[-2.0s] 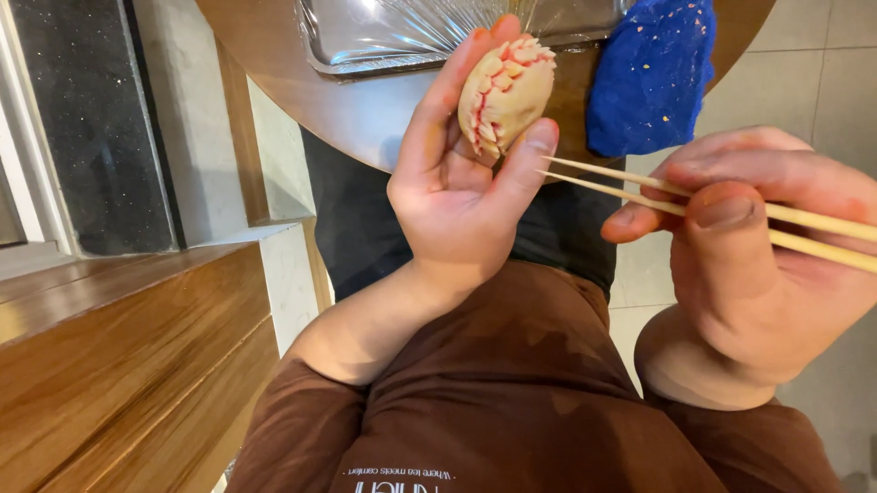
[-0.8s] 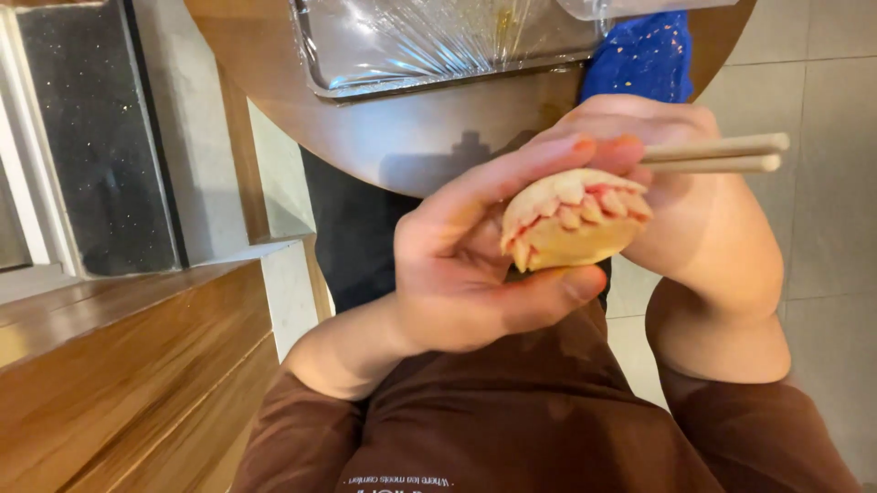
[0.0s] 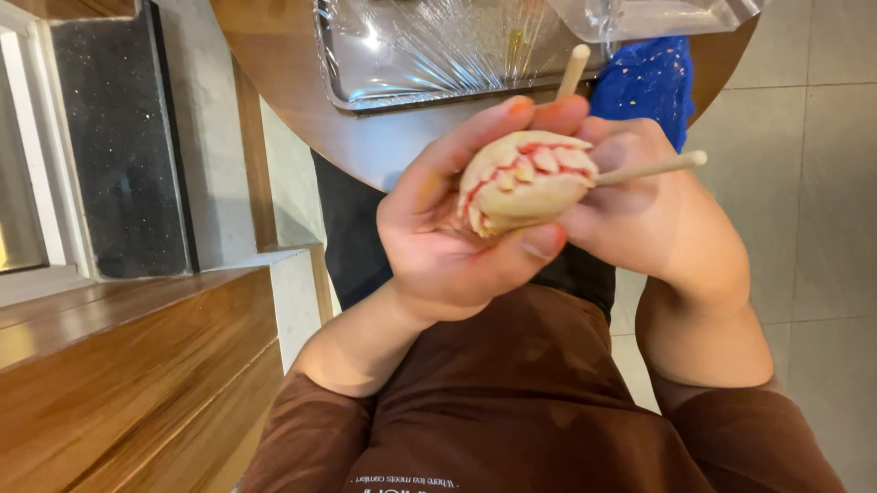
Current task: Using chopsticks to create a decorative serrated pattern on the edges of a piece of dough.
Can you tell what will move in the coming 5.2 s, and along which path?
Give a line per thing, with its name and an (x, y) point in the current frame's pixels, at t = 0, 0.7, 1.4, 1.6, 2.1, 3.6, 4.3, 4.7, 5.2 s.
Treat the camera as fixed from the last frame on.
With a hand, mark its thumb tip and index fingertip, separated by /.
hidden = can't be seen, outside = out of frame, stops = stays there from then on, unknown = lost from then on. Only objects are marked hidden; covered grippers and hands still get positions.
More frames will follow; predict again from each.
red-trimmed serrated dough piece: (526, 181) (460, 95) (482, 80) (489, 89) (488, 93) (489, 104) stops
pair of wooden chopsticks: (623, 174) (595, 32) (686, 111) (677, 152) (659, 185) (653, 197) (655, 203) stops
left hand: (554, 235)/(514, 107) (480, 116)/(447, 69) (510, 106)/(461, 47) (520, 118)/(468, 51) (520, 124)/(465, 58) (524, 135)/(463, 71) stops
right hand: (541, 194)/(537, 190) (526, 38)/(532, 51) (627, 59)/(608, 73) (626, 106)/(600, 119) (591, 133)/(578, 133) (589, 140)/(574, 136) (592, 141)/(569, 156) (594, 143)/(573, 152) (587, 147)/(574, 157)

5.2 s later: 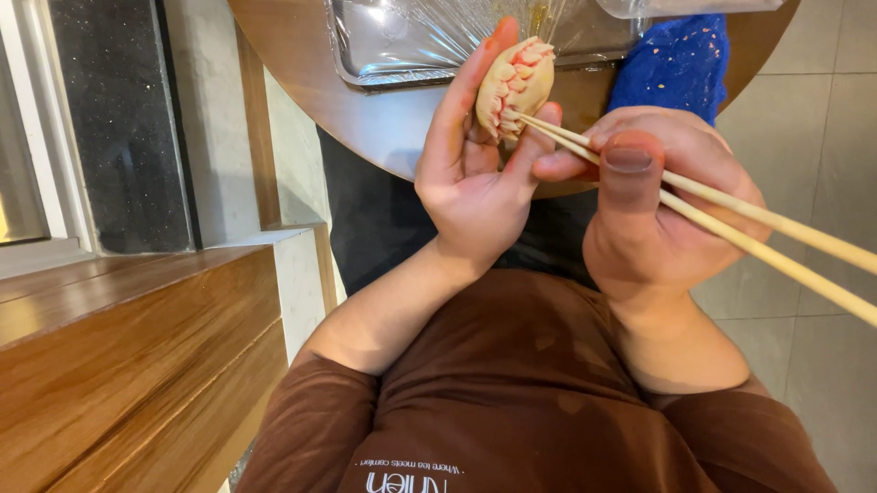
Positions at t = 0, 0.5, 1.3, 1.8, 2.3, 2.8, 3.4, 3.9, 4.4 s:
pair of wooden chopsticks: (699, 204) (694, 218) (692, 213) (692, 218) (693, 205) (696, 186) (690, 193) (689, 205) (683, 198)
right hand: (624, 135)/(604, 145) (627, 156)/(606, 127) (641, 145)/(614, 144) (617, 146)/(605, 135) (604, 133)/(603, 131) (613, 120)/(621, 116) (613, 119)/(618, 138) (583, 135)/(608, 117) (618, 130)/(614, 123)

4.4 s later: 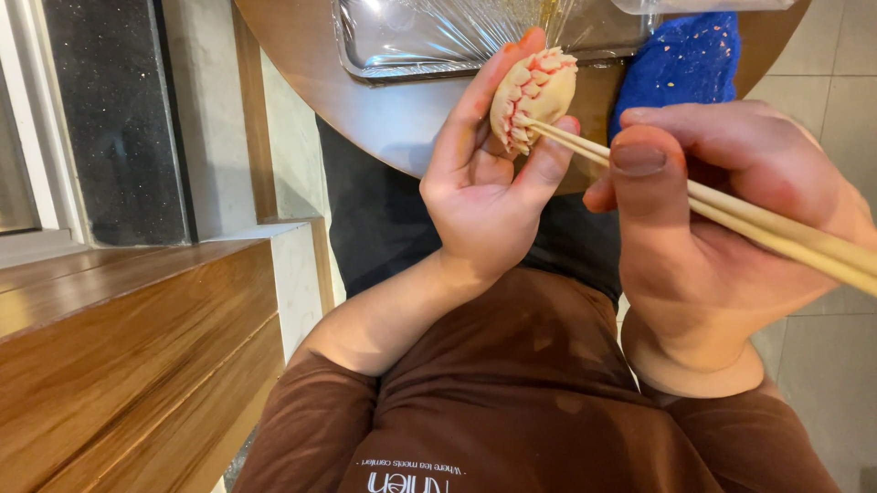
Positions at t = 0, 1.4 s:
red-trimmed serrated dough piece: (533, 99) (570, 156)
pair of wooden chopsticks: (706, 200) (740, 158)
left hand: (569, 137)/(510, 54) (581, 195)/(574, 107)
right hand: (643, 129)/(633, 121) (827, 128)/(774, 108)

